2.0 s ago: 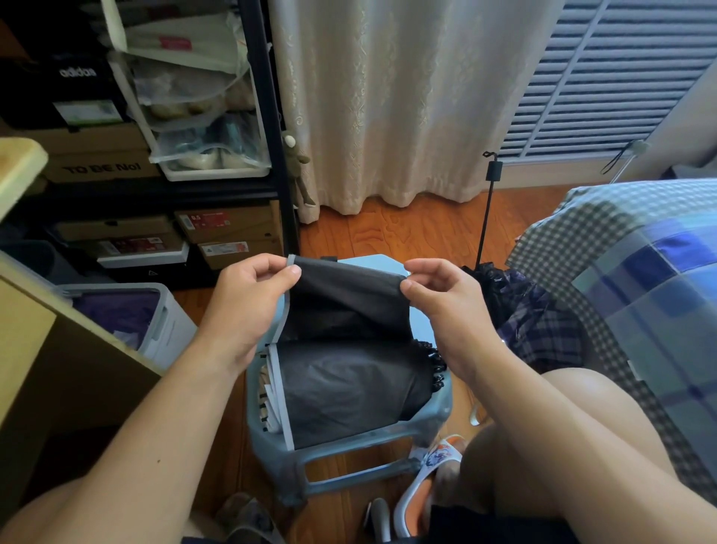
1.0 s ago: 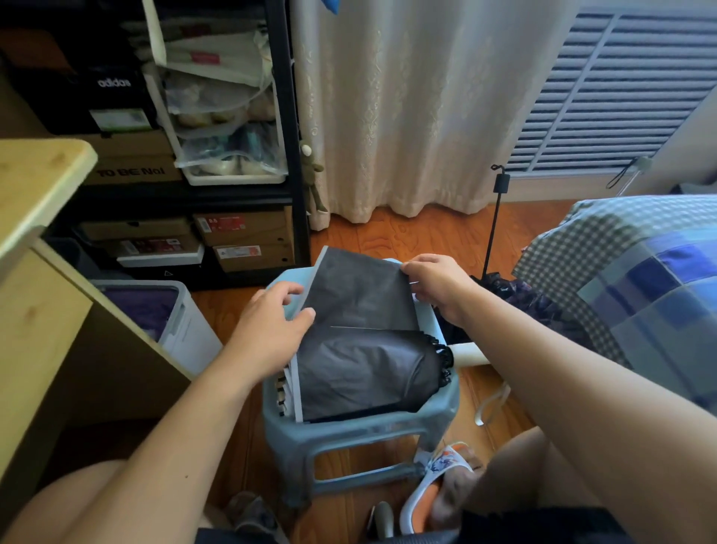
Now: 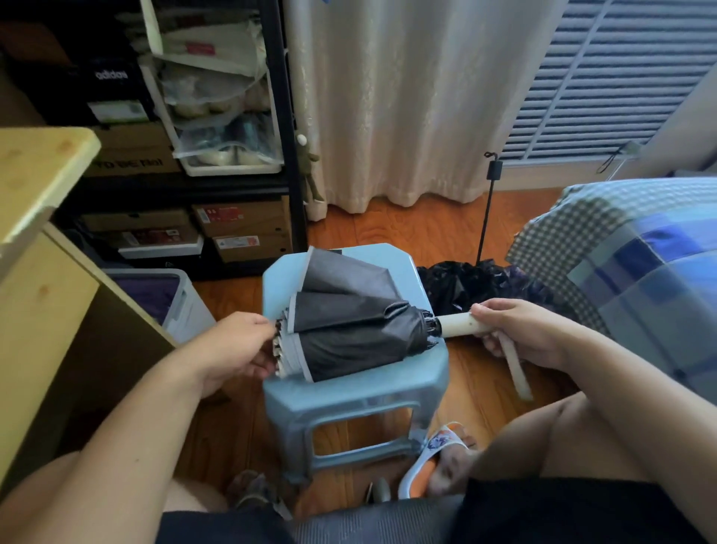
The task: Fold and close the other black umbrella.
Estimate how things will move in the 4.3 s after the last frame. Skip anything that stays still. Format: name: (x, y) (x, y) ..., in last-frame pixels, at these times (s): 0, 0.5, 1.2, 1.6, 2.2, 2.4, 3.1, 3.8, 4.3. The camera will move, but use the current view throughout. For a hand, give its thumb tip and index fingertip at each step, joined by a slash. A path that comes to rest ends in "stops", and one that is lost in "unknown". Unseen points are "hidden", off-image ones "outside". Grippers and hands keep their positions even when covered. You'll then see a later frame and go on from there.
left hand: (276, 328)/(291, 342) (320, 336)/(301, 307) (315, 275)/(317, 248) (309, 259)/(306, 234) (306, 257)/(308, 244) (298, 256)/(304, 241) (291, 261)/(301, 245) (307, 248)/(318, 238) (308, 242)/(315, 234)
right hand: (469, 308)/(464, 321) (406, 318)/(403, 311) (406, 294)/(407, 288) (409, 299)/(404, 284) (399, 287)/(402, 274) (394, 280)/(399, 257) (397, 276)/(395, 240) (406, 260)/(404, 243) (426, 241)/(418, 241)

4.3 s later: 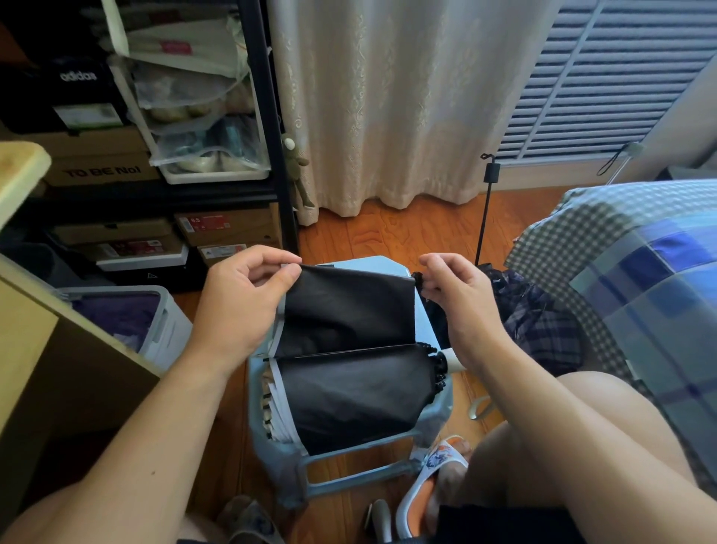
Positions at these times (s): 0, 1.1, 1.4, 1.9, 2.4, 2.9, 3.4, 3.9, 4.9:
black folding umbrella with cream handle: (353, 368) (354, 374) (354, 338) (355, 349) (351, 350) (350, 349) (353, 354) (356, 355) (358, 359)
left hand: (295, 266)/(302, 258) (278, 406)/(277, 378) (278, 340)/(276, 347) (287, 318)/(275, 297) (302, 279)/(302, 281) (297, 269)/(297, 282) (296, 265)/(295, 280) (295, 260)/(294, 275) (296, 286)/(301, 268)
right hand: (426, 260)/(417, 259) (479, 360)/(470, 346) (469, 314)/(477, 343) (412, 316)/(408, 305) (396, 317)/(401, 319) (400, 311)/(406, 309) (395, 310)/(410, 311) (406, 308)/(405, 283) (399, 274)/(401, 278)

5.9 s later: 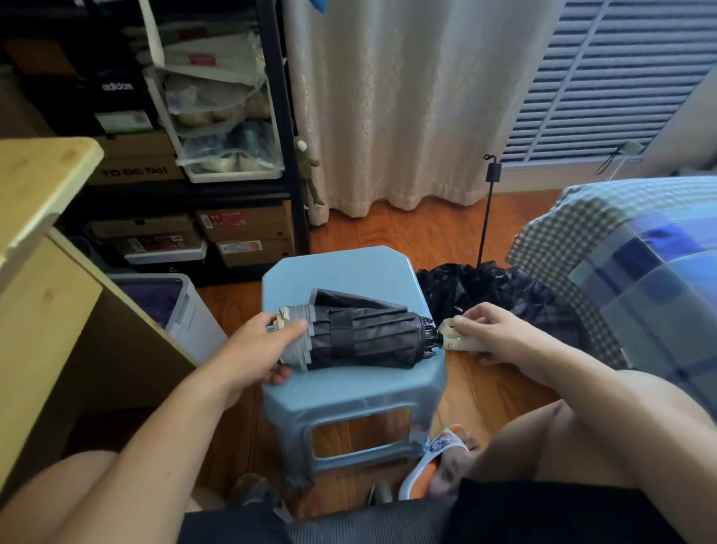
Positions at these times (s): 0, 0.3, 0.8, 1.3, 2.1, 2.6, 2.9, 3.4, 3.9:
black folding umbrella with cream handle: (364, 337) (349, 306) (338, 299) (339, 306) (360, 311) (369, 332) stops
left hand: (305, 318)/(301, 324) (285, 278)/(274, 280) (339, 340)/(326, 362) (327, 359)/(311, 336) (280, 354)/(308, 313) (272, 358)/(313, 307) (327, 345)/(325, 322) (340, 328)/(341, 320) (343, 328)/(346, 315)
right hand: (450, 317)/(457, 325) (415, 369)/(429, 366) (344, 389)/(357, 411) (330, 270)/(333, 252) (415, 304)/(415, 292) (414, 303)/(413, 302) (411, 306)/(419, 309) (406, 307)/(404, 306) (415, 315)/(426, 315)

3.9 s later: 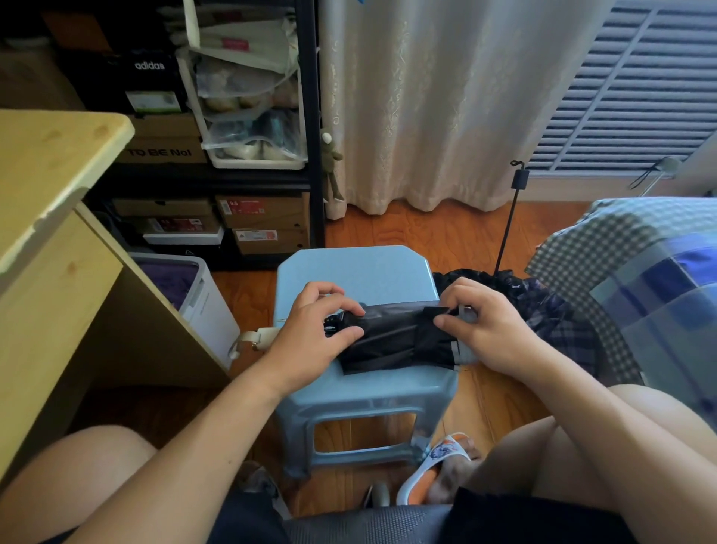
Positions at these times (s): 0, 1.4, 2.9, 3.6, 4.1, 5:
left hand: (359, 326)/(363, 314) (351, 331)/(343, 334) (324, 352)/(325, 330) (314, 352)/(321, 314) (380, 353)/(380, 323) (315, 348)/(307, 333)
right hand: (434, 320)/(446, 321) (444, 316)/(462, 319) (434, 340)/(436, 344) (435, 320)/(427, 316) (428, 319)/(422, 315) (436, 343)/(430, 345)

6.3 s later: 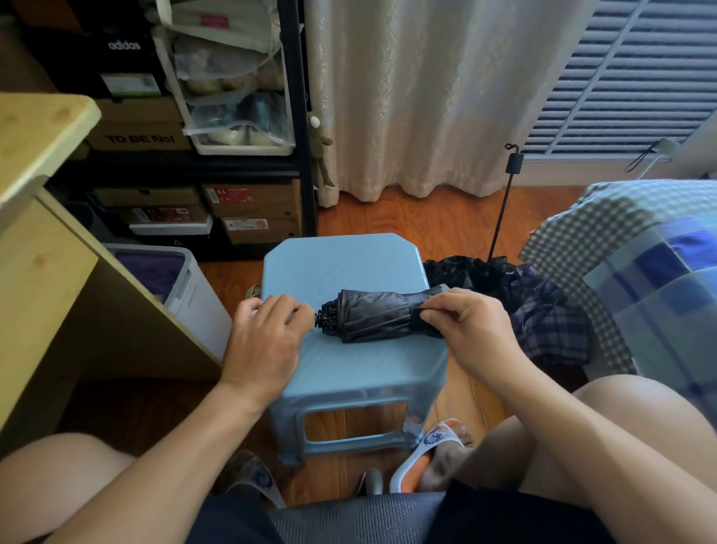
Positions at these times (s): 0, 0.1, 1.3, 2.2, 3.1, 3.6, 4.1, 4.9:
left hand: (283, 325)/(298, 323) (282, 324)/(298, 323) (359, 334)/(363, 319) (343, 326)/(345, 329) (347, 317)/(349, 325) (346, 322)/(348, 324) (345, 326)/(339, 330) (369, 330)/(369, 303)
right hand: (425, 313)/(420, 309) (424, 311)/(420, 310) (438, 329)/(431, 303) (441, 315)/(443, 305) (440, 303)/(440, 301) (440, 309)/(436, 302) (432, 301)/(441, 307) (443, 281)/(439, 284)

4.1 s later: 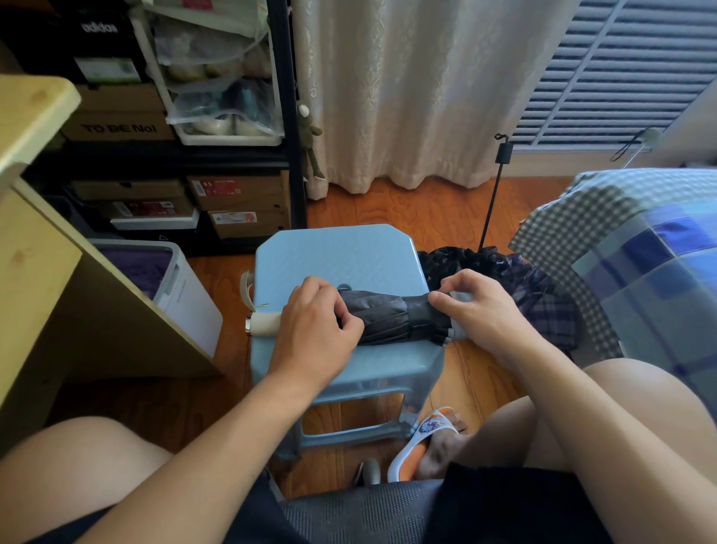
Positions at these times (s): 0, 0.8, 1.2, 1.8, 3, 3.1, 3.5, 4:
black folding umbrella with cream handle: (379, 316) (384, 303) (378, 303) (375, 300) (367, 298) stops
left hand: (344, 318)/(338, 322) (368, 321)/(367, 294) (356, 302)/(336, 278) (350, 287)/(336, 288) (354, 319)/(340, 313) (346, 307)/(335, 311) (335, 288)/(333, 285) (346, 311)/(344, 289)
right hand: (431, 291)/(439, 296) (441, 270)/(437, 273) (431, 291)/(435, 286) (441, 272)/(447, 291) (427, 269)/(433, 281) (427, 269)/(431, 281) (433, 268)/(427, 267) (424, 275)/(430, 282)

